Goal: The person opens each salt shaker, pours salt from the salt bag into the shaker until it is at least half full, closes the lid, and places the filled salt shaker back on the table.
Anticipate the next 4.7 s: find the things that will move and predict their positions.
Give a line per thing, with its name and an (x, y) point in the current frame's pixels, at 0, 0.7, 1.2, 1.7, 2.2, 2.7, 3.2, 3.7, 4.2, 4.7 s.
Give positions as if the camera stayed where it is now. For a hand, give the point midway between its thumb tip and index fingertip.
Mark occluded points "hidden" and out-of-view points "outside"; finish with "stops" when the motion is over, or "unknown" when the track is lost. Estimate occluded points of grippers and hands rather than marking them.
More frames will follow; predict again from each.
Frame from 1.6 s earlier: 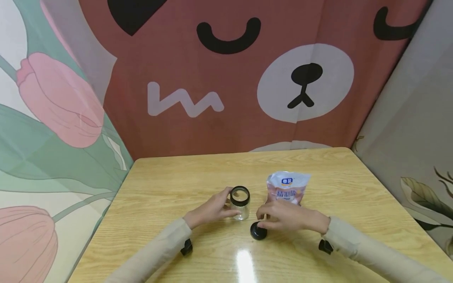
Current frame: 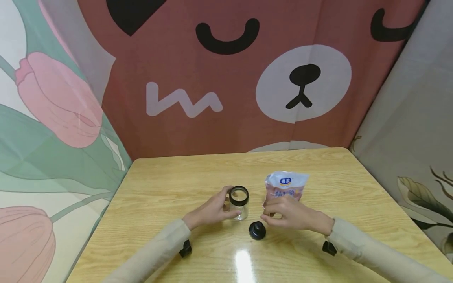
left hand: (239, 199) (240, 198) (239, 195) (240, 190) (241, 189) (242, 185) (248, 183) (257, 182) (266, 181) (272, 185)
right hand: (266, 220) (269, 217) (269, 215) (273, 216) (274, 215) (271, 211) (279, 207) (292, 212) (297, 212) (299, 208)

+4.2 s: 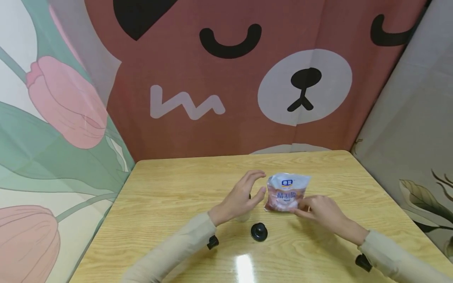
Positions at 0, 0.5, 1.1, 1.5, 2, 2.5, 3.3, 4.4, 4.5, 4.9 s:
left hand: (268, 182) (274, 186) (283, 189) (285, 192) (281, 189) (275, 190) (277, 194) (277, 197) stops
right hand: (299, 214) (301, 210) (302, 200) (300, 200) (297, 201) (297, 202) stops

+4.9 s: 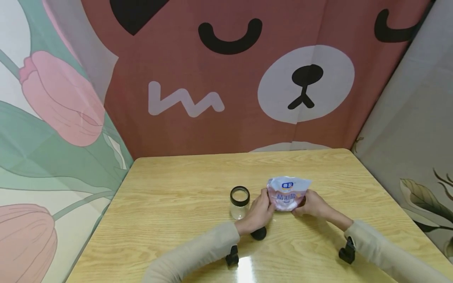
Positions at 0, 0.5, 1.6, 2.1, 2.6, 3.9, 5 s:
left hand: (275, 198) (275, 198) (273, 199) (272, 200) (273, 199) (284, 201) (286, 201)

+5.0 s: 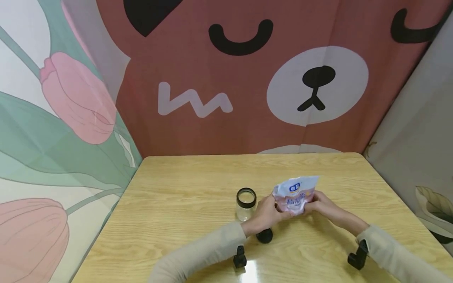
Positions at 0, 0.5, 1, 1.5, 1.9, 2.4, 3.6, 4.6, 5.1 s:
pink and white salt bag: (295, 195) (296, 196) (297, 193) (292, 188) (292, 186) (293, 185) (289, 186) (288, 185) (287, 180)
left hand: (293, 205) (294, 202) (293, 200) (291, 197) (291, 196) (293, 196) (288, 198) (287, 194) (284, 190)
right hand: (304, 206) (304, 205) (303, 201) (305, 197) (301, 199) (301, 197) (300, 195) (300, 193) (296, 191)

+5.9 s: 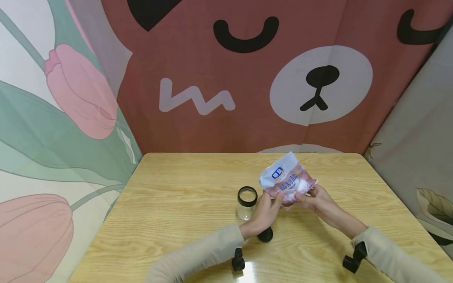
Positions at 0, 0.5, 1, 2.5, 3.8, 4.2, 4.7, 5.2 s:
pink and white salt bag: (286, 181) (285, 180) (284, 180) (279, 180) (276, 180) stops
left hand: (285, 191) (283, 192) (283, 193) (277, 197) stops

